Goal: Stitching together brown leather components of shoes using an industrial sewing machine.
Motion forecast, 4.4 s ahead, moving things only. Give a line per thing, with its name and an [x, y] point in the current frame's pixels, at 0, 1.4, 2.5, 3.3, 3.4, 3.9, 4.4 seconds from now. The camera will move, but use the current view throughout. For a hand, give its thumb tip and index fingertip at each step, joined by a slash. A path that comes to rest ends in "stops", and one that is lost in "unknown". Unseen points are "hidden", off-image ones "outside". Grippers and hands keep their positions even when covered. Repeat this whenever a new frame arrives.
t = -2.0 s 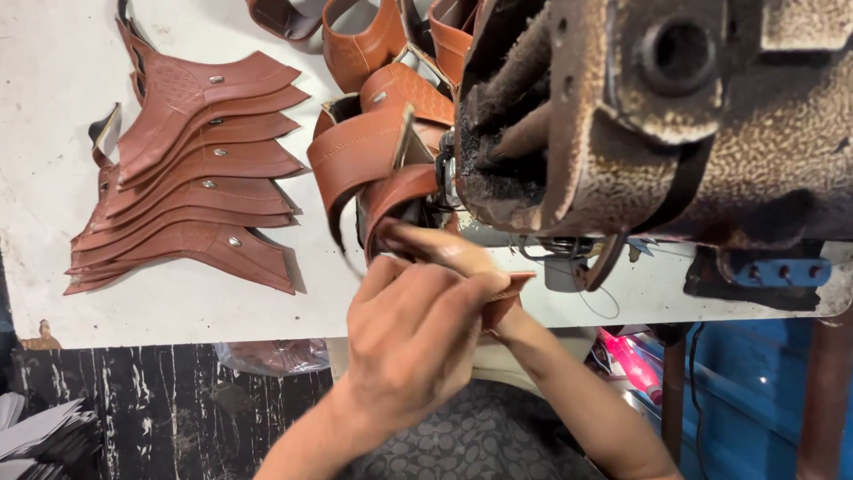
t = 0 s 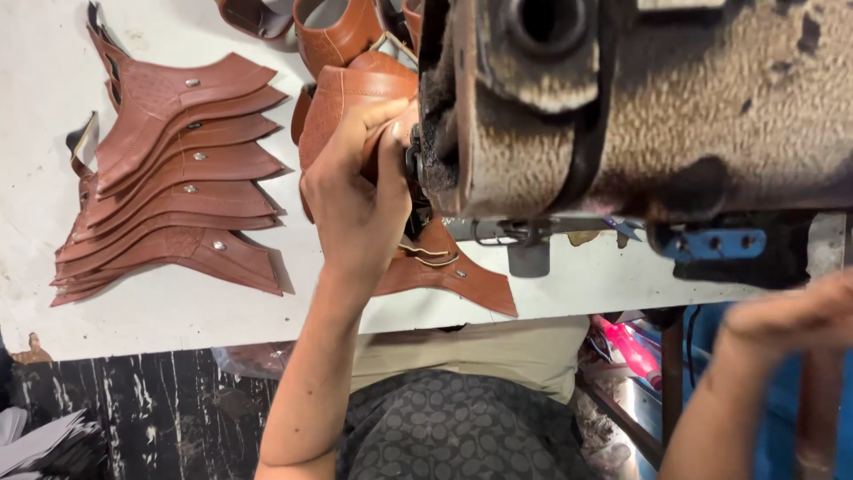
brown leather shoe upper: [389, 147] [394, 150] [306, 136] stops
brown leather shoe upper: [433, 267] [441, 345] [294, 146] [308, 17] [292, 26] [293, 85] [264, 105]
left hand: [390, 122]/[401, 110] [371, 179]/[366, 169] [392, 208]/[391, 172] [392, 111]/[398, 69] [375, 128]/[366, 74] [245, 133]/[211, 42] [302, 167]/[199, 68]
right hand: [809, 272]/[842, 233] [517, 353]/[513, 342] [437, 208]/[435, 207] [461, 218]/[449, 219] [476, 226]/[466, 235] [395, 264]/[378, 239] [342, 266]/[322, 222]

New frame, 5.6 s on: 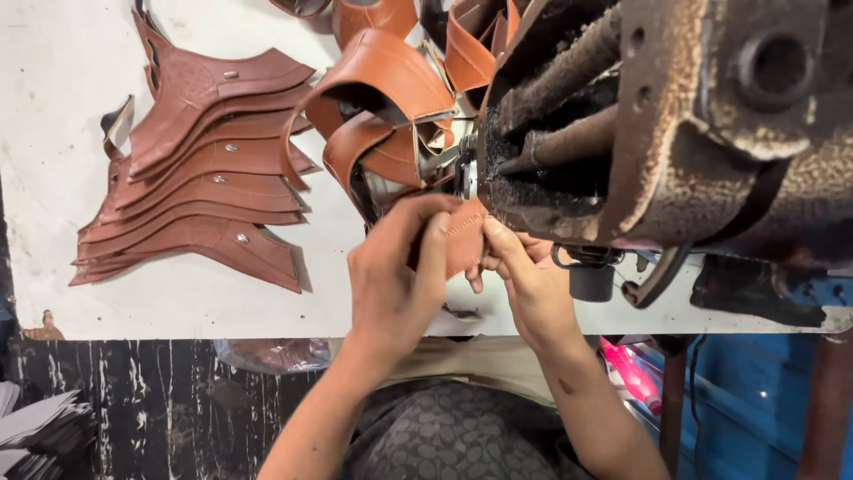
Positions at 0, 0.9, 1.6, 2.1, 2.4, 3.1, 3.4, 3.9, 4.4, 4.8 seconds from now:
brown leather shoe upper: [446, 229] [442, 201] [418, 169] stops
stack of brown leather shoe uppers: [193, 187] [193, 187] [190, 177] [143, 216] [274, 252] [500, 278] [489, 280] stops
brown leather shoe upper: [189, 87] [189, 87] [177, 77] [152, 177] [285, 234] [501, 250] [552, 284] [365, 180] [383, 116] [394, 63]
left hand: [440, 218]/[450, 203] [433, 177]/[446, 152] [202, 128]/[117, 76] [165, 283]/[104, 173] [321, 298]/[237, 222] [442, 296]/[450, 239] [509, 406]/[499, 364] [462, 243]/[443, 189] [460, 199]/[464, 154] [468, 160]/[484, 117]
right hand: [498, 224]/[474, 217] [473, 215]/[456, 219] [451, 291]/[450, 301] [189, 278]/[182, 143] [351, 287]/[309, 211] [542, 305]/[570, 260] [589, 351]/[617, 323] [505, 228]/[493, 229] [494, 209]/[483, 211] [504, 204]/[490, 192]

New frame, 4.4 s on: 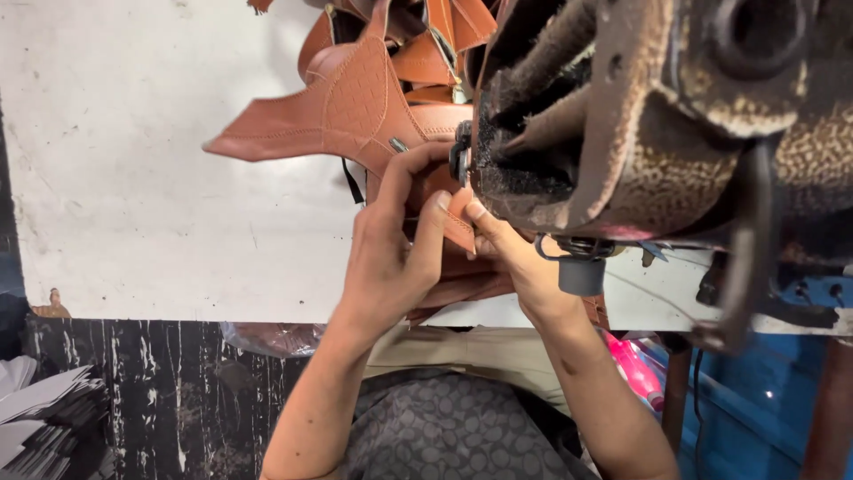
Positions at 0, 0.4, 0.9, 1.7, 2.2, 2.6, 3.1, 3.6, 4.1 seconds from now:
brown leather shoe upper: [357, 107] [367, 50] [321, 40] [412, 189] [435, 187] [450, 170] [449, 140] [436, 135] [436, 135]
brown leather shoe upper: hidden hidden hidden hidden hidden hidden [526, 247] [404, 265] [349, 124]
left hand: [439, 195]/[443, 148] [448, 153]/[464, 109] [371, 139]/[351, 70] [468, 295]/[457, 239] [435, 204]/[444, 183] [438, 154]/[451, 137] [447, 154]/[444, 125] [498, 369]/[483, 334] [438, 207]/[436, 175]
right hand: [478, 205]/[468, 207] [488, 200]/[475, 187] [508, 232]/[487, 234] [466, 286]/[459, 265] [486, 215]/[465, 215] [485, 209]/[466, 203] [559, 308]/[590, 270] [531, 328]/[518, 314] [478, 220]/[475, 202]

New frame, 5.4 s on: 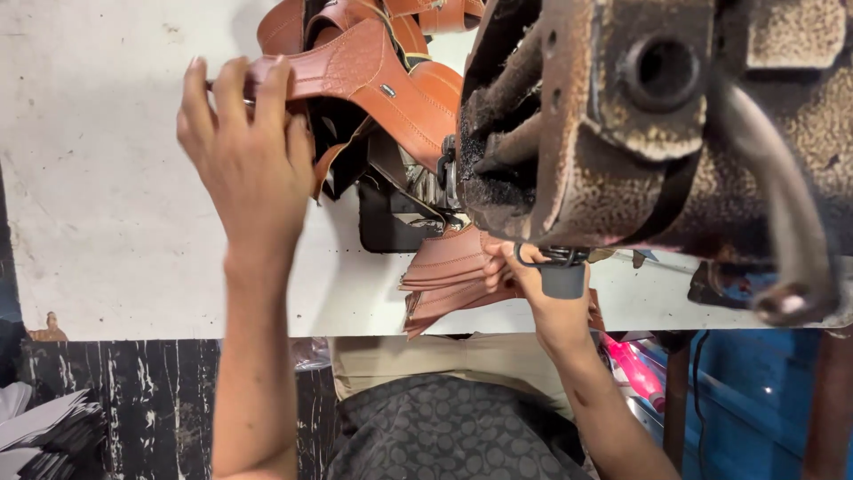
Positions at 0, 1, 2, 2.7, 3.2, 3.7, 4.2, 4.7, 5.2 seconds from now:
brown leather shoe upper: [357, 64] [415, 211] [418, 135] [418, 135] [418, 135] hidden hidden hidden hidden
brown leather shoe upper: hidden hidden [490, 252] [334, 153] [368, 81] outside [401, 85] [454, 229] [457, 216]
left hand: [279, 112]/[265, 58] [418, 208]/[424, 197] [421, 213]/[405, 199] [431, 212]/[423, 171] [436, 163]/[444, 136] [437, 84]/[434, 40] [339, 199]/[332, 179] [444, 238]/[458, 214] [432, 209]/[444, 185]
right hand: [509, 249]/[491, 246] [462, 224]/[446, 221] [539, 298]/[569, 275] [487, 233]/[475, 233] [486, 213]/[506, 159] [498, 211]/[479, 188] [467, 269]/[473, 230] [480, 237]/[461, 238] [484, 217]/[479, 194]

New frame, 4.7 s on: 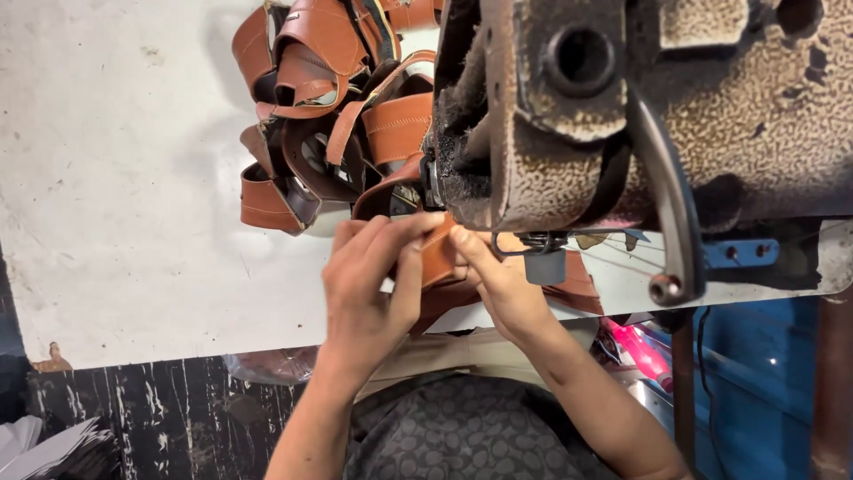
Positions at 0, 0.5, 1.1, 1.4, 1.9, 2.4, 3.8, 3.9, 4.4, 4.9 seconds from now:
brown leather shoe upper: [426, 233] [428, 221] [409, 152] [396, 180] [396, 180] [396, 180] [396, 180] [396, 180] hidden hidden
brown leather shoe upper: hidden hidden hidden [480, 262] [393, 358] [324, 177] [338, 70] [336, 67] [359, 183] [417, 234]
left hand: [419, 242]/[431, 219] [407, 216]/[416, 192] [392, 144]/[406, 129] [403, 178]/[393, 149] [492, 386]/[459, 344] [408, 226]/[406, 192] [348, 128]/[321, 64] [303, 123]/[273, 52] [395, 275]/[385, 228] [412, 251]/[418, 227]
right hand: [460, 239]/[443, 242] [461, 220]/[455, 198] [486, 241]/[471, 234] [528, 294]/[545, 258] [493, 363]/[487, 344] [462, 233]/[449, 231] [482, 225]/[461, 219] [486, 229]/[462, 224] [403, 297]/[406, 258] [460, 253]/[440, 257]

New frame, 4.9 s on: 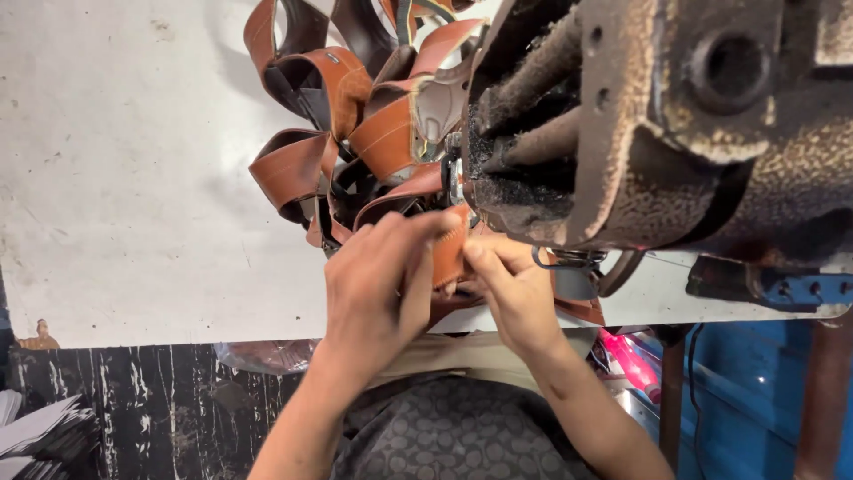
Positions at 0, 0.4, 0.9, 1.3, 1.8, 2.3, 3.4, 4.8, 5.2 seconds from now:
brown leather shoe upper: [433, 227] [437, 213] [425, 142] [421, 137] [421, 137] [421, 137] [421, 137] hidden hidden
brown leather shoe upper: hidden hidden [484, 259] [498, 266] [345, 175] [335, 137] [350, 32] [437, 200] [445, 176]
left hand: [432, 245]/[440, 219] [420, 200]/[430, 178] [413, 133]/[427, 116] [433, 312]/[433, 298] [421, 251]/[411, 199] [420, 209]/[423, 171] [294, 126]/[271, 38] [429, 202]/[430, 185] [430, 153]/[440, 148]
right hand: [476, 249]/[454, 252] [466, 218]/[455, 214] [510, 266]/[525, 247] [552, 334]/[573, 298] [482, 232]/[466, 234] [464, 218]/[458, 216] [506, 225]/[486, 220] [464, 214]/[456, 205] [472, 217]/[458, 207]

